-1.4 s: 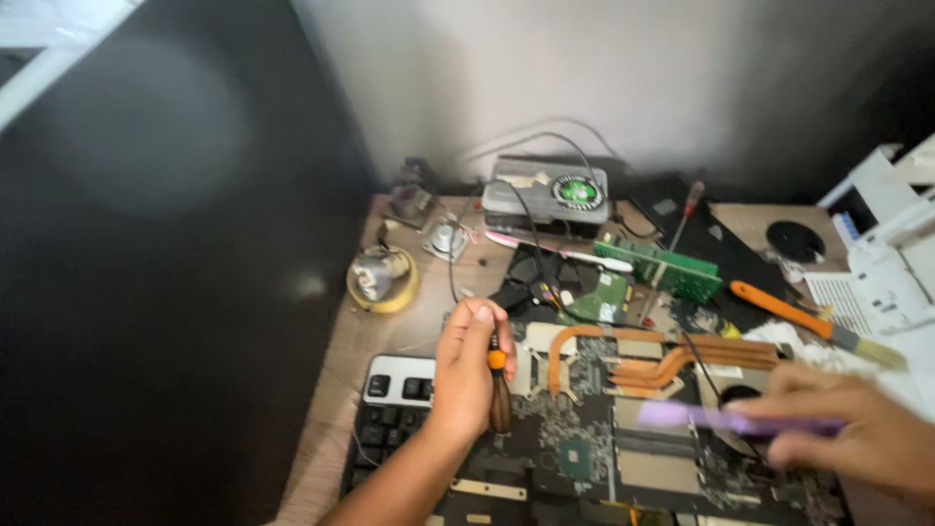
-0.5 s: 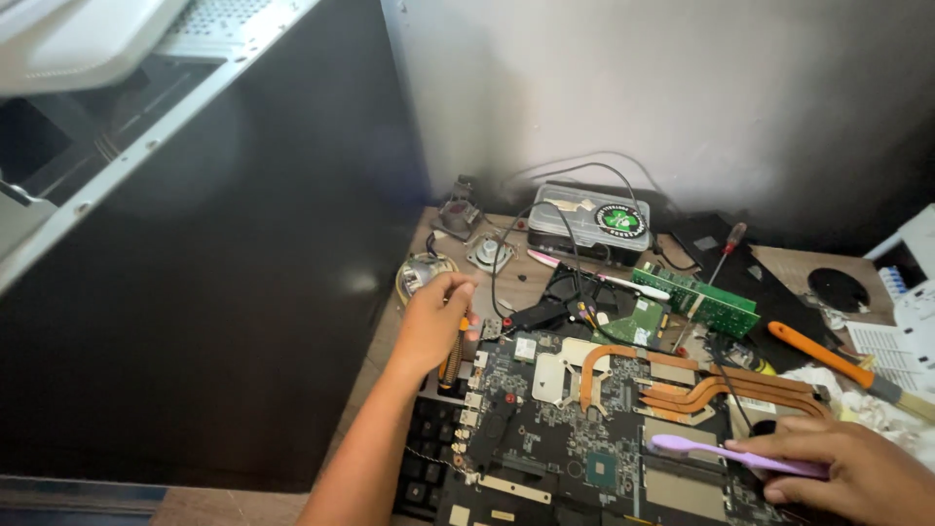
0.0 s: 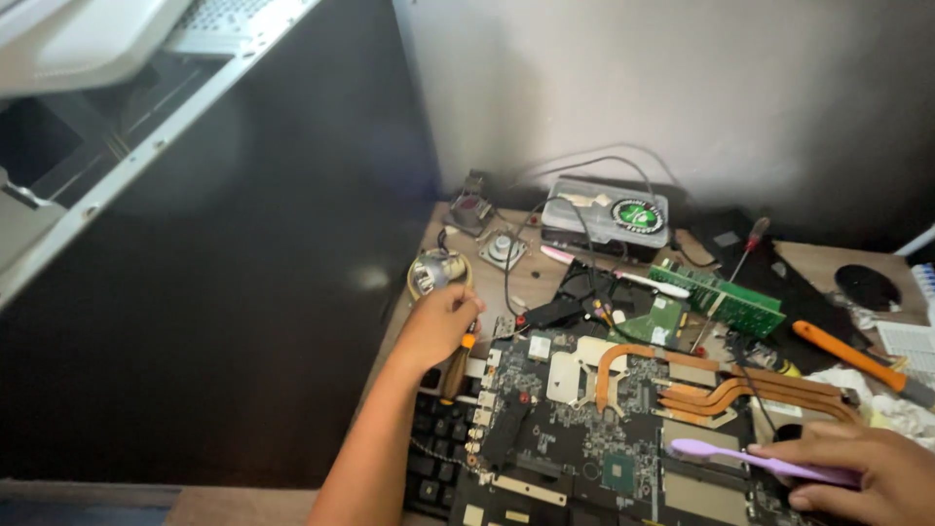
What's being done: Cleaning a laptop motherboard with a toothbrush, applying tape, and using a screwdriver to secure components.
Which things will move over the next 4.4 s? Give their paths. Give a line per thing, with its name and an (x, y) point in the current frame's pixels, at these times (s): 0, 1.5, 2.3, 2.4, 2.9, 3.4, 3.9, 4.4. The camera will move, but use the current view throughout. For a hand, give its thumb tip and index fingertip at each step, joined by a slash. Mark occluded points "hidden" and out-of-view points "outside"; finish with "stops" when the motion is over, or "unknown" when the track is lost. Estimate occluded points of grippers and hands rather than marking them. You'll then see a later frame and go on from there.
purple toothbrush: (760, 462) (758, 464) (767, 460) (774, 448) (723, 388) stops
orange and black screwdriver: (457, 365) (440, 397) (432, 398) stops
left hand: (476, 305)/(480, 317) (473, 326)/(451, 351) (471, 326)/(460, 338) (478, 311)/(475, 320) (519, 339)/(524, 318) (499, 320)/(513, 316) (494, 341)/(504, 324) (492, 339)/(498, 329)
right hand: (792, 498)/(752, 445) (789, 498)/(746, 449) (793, 496)/(753, 436) (809, 488)/(774, 427) (764, 427)/(741, 388) stops

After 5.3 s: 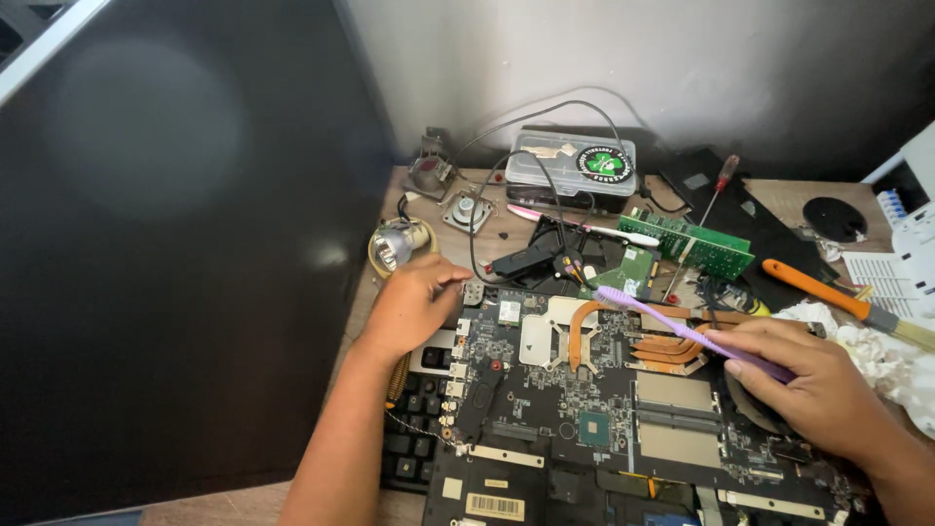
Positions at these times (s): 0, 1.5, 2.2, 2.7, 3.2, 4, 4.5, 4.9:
purple toothbrush: (692, 335) (693, 335) (691, 334) (651, 334) (670, 307) (690, 320) (614, 377) (611, 344)
left hand: (455, 287)/(474, 274) (478, 295)/(490, 280) (477, 293)/(491, 278) (473, 294)/(484, 285) (475, 292)/(484, 284) (480, 303)/(483, 281) stops
right hand: (733, 368)/(708, 334) (731, 369)/(707, 334) (731, 366)/(706, 332) (721, 387)/(678, 336) (715, 337)/(693, 308) (738, 350)/(711, 321) (667, 392)/(634, 377) (663, 374)/(632, 347)

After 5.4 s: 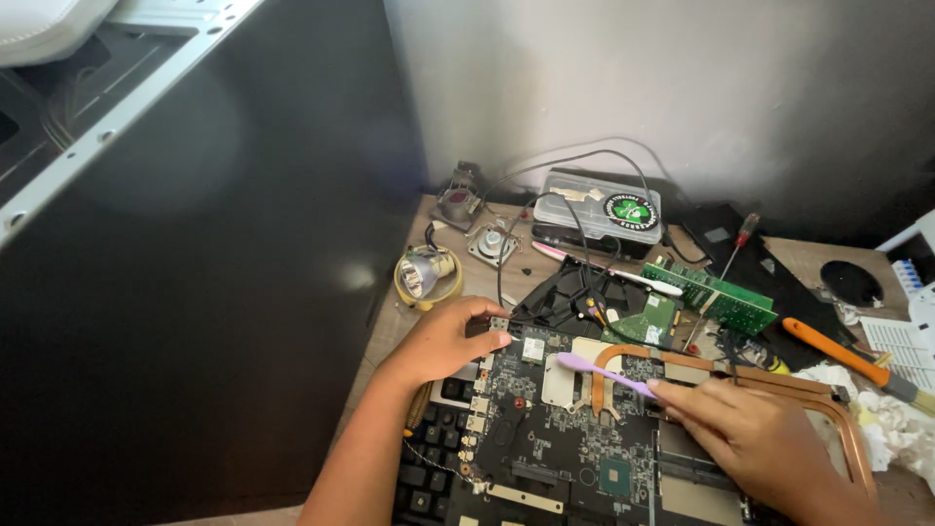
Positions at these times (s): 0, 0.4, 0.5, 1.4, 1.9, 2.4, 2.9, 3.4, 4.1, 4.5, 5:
purple toothbrush: (628, 381) (624, 400) (625, 402) (737, 452) (744, 487) (770, 464) (772, 421) (756, 459) (800, 475) (783, 477) (759, 477)
right hand: (681, 421)/(651, 388) (676, 430)/(645, 403) (678, 432)/(649, 405) (797, 474)/(769, 455) (790, 497)/(781, 505) (825, 482)/(812, 484) (819, 448)/(794, 434) (799, 470)/(807, 490) (852, 494)/(858, 512) (832, 500)/(820, 500) (805, 500)/(798, 509)

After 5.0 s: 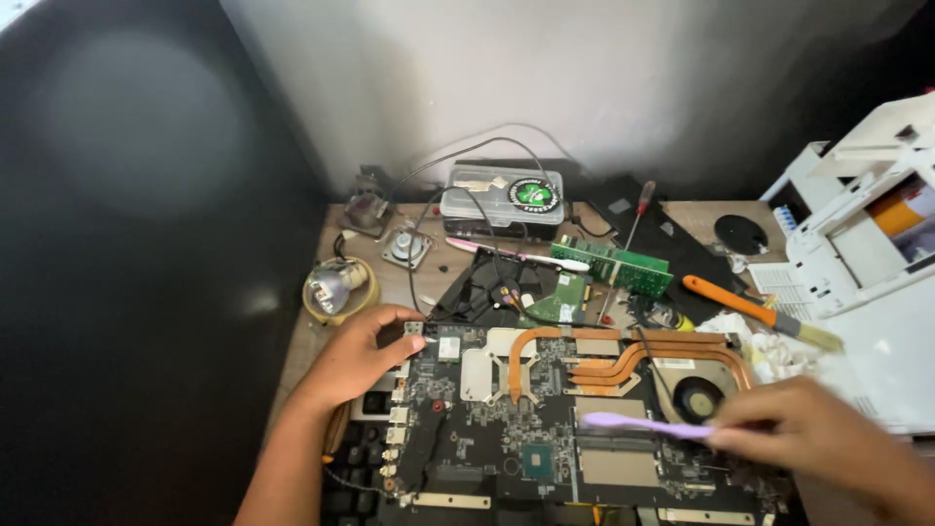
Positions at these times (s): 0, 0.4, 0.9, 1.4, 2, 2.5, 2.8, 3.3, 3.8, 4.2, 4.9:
purple toothbrush: (675, 430) (702, 434) (716, 445) (720, 436) (716, 446) (704, 436) (708, 442) (700, 443) (672, 445) (671, 438) (678, 458)
right hand: (713, 443)/(711, 453) (745, 457)/(755, 459) (767, 461)/(754, 454) (767, 450)/(761, 458) (761, 455)/(755, 472) (747, 449)/(735, 461) (743, 452)/(729, 455) (734, 453)/(728, 469) (707, 465)/(744, 477) (705, 450)/(728, 465) (721, 470)/(725, 466)

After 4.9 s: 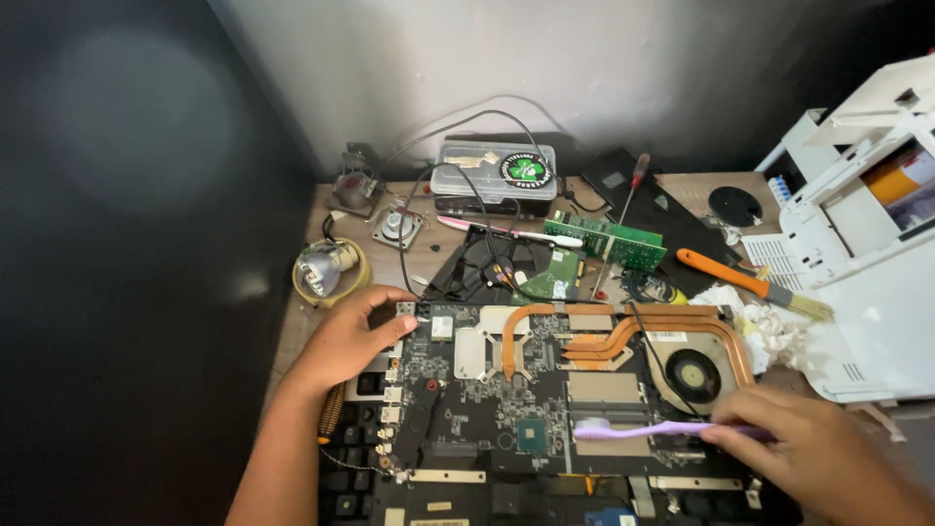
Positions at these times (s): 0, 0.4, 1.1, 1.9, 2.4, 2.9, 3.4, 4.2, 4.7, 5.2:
purple toothbrush: (669, 428) (663, 423) (737, 320) (759, 350) (761, 334) (768, 339) (793, 335) (811, 341) (800, 332) (798, 335)
right hand: (711, 438)/(715, 434) (708, 433)/(703, 419) (798, 325)/(806, 300) (820, 292)/(803, 301) (844, 298)/(824, 309) (841, 294)/(820, 302) (880, 298)/(866, 298) (908, 315)/(894, 311) (893, 302)/(871, 297) (885, 301)/(872, 289)

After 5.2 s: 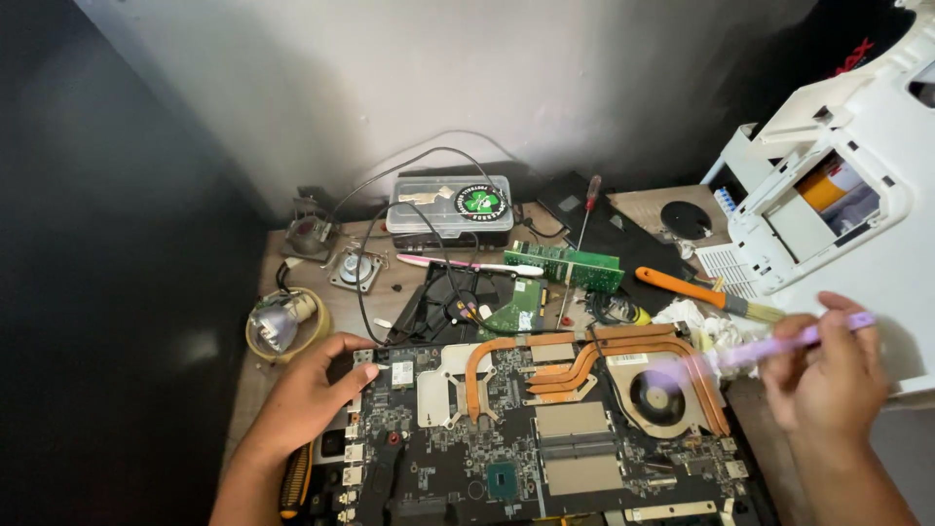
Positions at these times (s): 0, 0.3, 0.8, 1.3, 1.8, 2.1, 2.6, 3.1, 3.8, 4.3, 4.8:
purple toothbrush: (760, 349) (754, 335) (753, 339) (751, 338) (756, 346) (776, 341) (773, 377) (750, 349) (748, 367) (740, 371) (734, 367)
right hand: (835, 311)/(822, 300) (830, 309)/(825, 295) (829, 313)/(819, 303) (832, 308)/(819, 302) (837, 314)/(820, 311) (867, 323)/(855, 317) (856, 333)/(832, 335) (807, 320)/(789, 358) (813, 318)/(798, 311) (796, 311)/(771, 301) (789, 309)/(768, 295)

